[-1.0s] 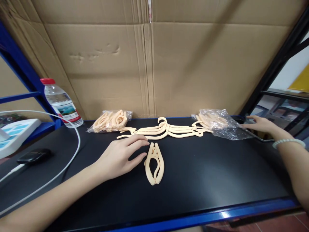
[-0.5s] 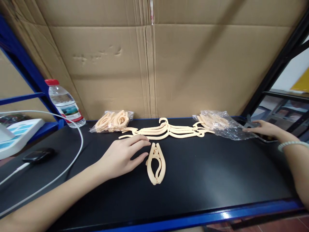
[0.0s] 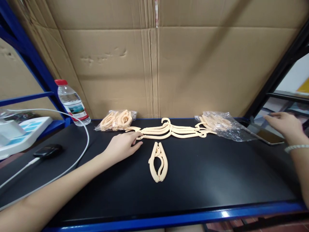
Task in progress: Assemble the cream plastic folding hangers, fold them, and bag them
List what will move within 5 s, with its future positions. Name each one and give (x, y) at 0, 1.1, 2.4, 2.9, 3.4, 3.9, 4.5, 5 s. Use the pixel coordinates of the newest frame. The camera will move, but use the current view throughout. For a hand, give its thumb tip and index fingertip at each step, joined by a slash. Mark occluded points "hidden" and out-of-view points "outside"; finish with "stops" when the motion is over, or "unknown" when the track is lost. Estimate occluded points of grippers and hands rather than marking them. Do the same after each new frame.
cream plastic folding hanger: (170, 133) (171, 126) (172, 136) (174, 127) (168, 123) (169, 118) (169, 139) (168, 142)
left hand: (140, 142)/(141, 137) (139, 132)/(137, 131) (142, 127)/(127, 130) (140, 127)/(128, 129) (134, 123)/(121, 122) (155, 139)/(153, 131) (146, 129)/(147, 126) (153, 132)/(156, 128)
right hand: (260, 117)/(264, 118) (200, 126)/(197, 128) (197, 120)/(208, 119) (203, 116)/(215, 103) (196, 120)/(198, 119) (198, 121)/(204, 123) (193, 124)/(196, 118) (186, 132)/(184, 119)

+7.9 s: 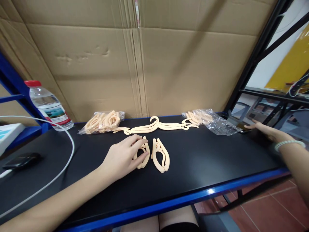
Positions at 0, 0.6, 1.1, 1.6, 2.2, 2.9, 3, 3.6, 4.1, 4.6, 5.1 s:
cream plastic folding hanger: (158, 127) (158, 127) (158, 127) (158, 127) (158, 127) (157, 129) (157, 128) (156, 119) (156, 121) (155, 117) (152, 119)
left hand: (146, 151)/(146, 142) (145, 151)/(146, 143) (139, 138)/(138, 135) (133, 137)/(135, 132) (133, 136)/(135, 134) (134, 134)/(134, 136) (133, 134)/(133, 136) (127, 131)/(128, 131) (131, 134)/(133, 132) (129, 131)/(130, 129) (114, 124)/(121, 121)
right hand: (244, 125)/(243, 124) (241, 127)/(248, 121) (231, 109)/(229, 107) (182, 128)/(179, 127) (181, 129)/(181, 128) (181, 129)/(181, 131) (181, 128)/(181, 130) (180, 123)/(179, 124) (184, 119)/(180, 116) (178, 120)/(178, 110) (176, 123)/(174, 118)

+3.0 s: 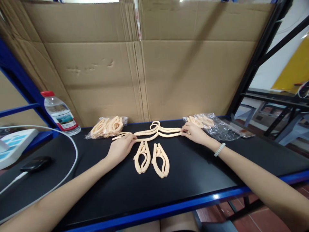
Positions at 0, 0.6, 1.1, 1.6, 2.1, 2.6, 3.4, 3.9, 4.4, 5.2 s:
cream plastic folding hanger: (158, 133) (157, 126) (157, 128) (155, 124) (153, 127) (153, 124) (152, 125) (152, 146) (154, 155) (154, 161)
left hand: (135, 139)/(136, 141) (130, 137)/(130, 136) (134, 140)/(135, 137) (132, 136)/(133, 135) (118, 130)/(124, 127) (131, 136)/(132, 132) (130, 134)/(128, 127) (139, 137)/(139, 135) (148, 144)/(147, 142) (151, 149)/(151, 150)
right hand: (182, 133)/(182, 134) (181, 128)/(180, 129) (184, 124)/(181, 121) (178, 126)/(178, 116) (176, 130)/(174, 124) (178, 129)/(177, 122) (177, 127)/(176, 123) (169, 133)/(168, 133) (158, 148)/(159, 150) (154, 157)/(158, 164)

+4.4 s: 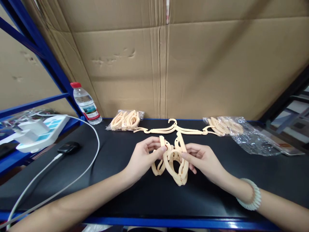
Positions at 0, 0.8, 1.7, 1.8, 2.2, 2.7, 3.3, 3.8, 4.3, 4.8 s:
cream plastic folding hanger: (158, 162) (158, 162) (158, 162) (158, 162) (159, 155) (158, 155) stops
cream plastic folding hanger: (177, 165) (177, 165) (177, 165) (177, 165) (177, 165) (177, 161) (175, 159) (174, 154) stops
cream plastic folding hanger: (176, 162) (176, 169) (191, 157) (198, 157) (197, 160) (196, 162) (188, 155) (185, 150) (188, 153) (188, 153)
left hand: (169, 147)/(167, 144) (172, 154)/(171, 153) (168, 150)/(168, 142) (163, 153)/(164, 145) (173, 184)/(178, 164) (174, 194)/(181, 165) (178, 206)/(183, 162) (178, 193)/(179, 158) (158, 148)/(159, 138) (150, 136)/(152, 130)
right hand: (180, 153)/(178, 154) (175, 163)/(178, 170) (186, 145)/(189, 151) (190, 145)/(197, 151) (190, 148)/(194, 151) (192, 154)/(190, 145) (181, 177)/(179, 149) (177, 170)/(179, 145) (202, 132)/(198, 125) (199, 133)/(196, 131)

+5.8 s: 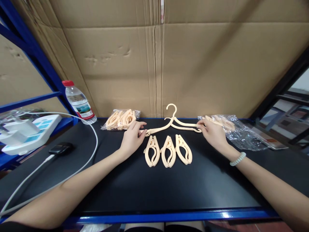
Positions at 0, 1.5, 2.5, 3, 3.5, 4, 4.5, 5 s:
cream plastic folding hanger: (172, 120) (173, 127) (170, 124) (169, 126) (172, 156) (172, 156) (172, 162) (167, 160)
left hand: (145, 130)/(147, 126) (143, 132)/(142, 131) (143, 130)/(144, 126) (143, 129)/(138, 123) (160, 141)/(157, 133) (162, 143)/(159, 135) (166, 148)/(165, 141) (164, 142)/(163, 136)
right hand: (199, 125)/(198, 126) (203, 127)/(197, 125) (198, 131)/(194, 124) (196, 132)/(196, 123) (185, 141)/(182, 135) (175, 150)/(176, 153) (171, 158)/(173, 165) (172, 158)/(168, 158)

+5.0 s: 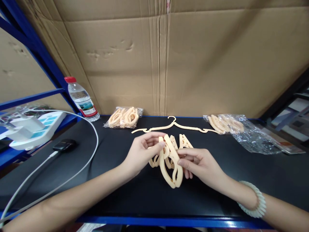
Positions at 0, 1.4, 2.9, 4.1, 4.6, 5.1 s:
cream plastic folding hanger: (171, 162) (156, 149) stops
cream plastic folding hanger: (174, 124) (174, 124) (174, 124) (177, 115) (179, 116) (181, 117)
left hand: (168, 143)/(167, 136) (159, 134)/(160, 132) (152, 132)/(151, 127) (146, 123)/(144, 120) (147, 124)/(146, 121) (149, 125)/(150, 121)
right hand: (176, 160)/(171, 159) (198, 132)/(193, 135) (202, 131)/(201, 124) (210, 122)/(206, 121) (205, 124)/(206, 118) (206, 124)/(205, 117)

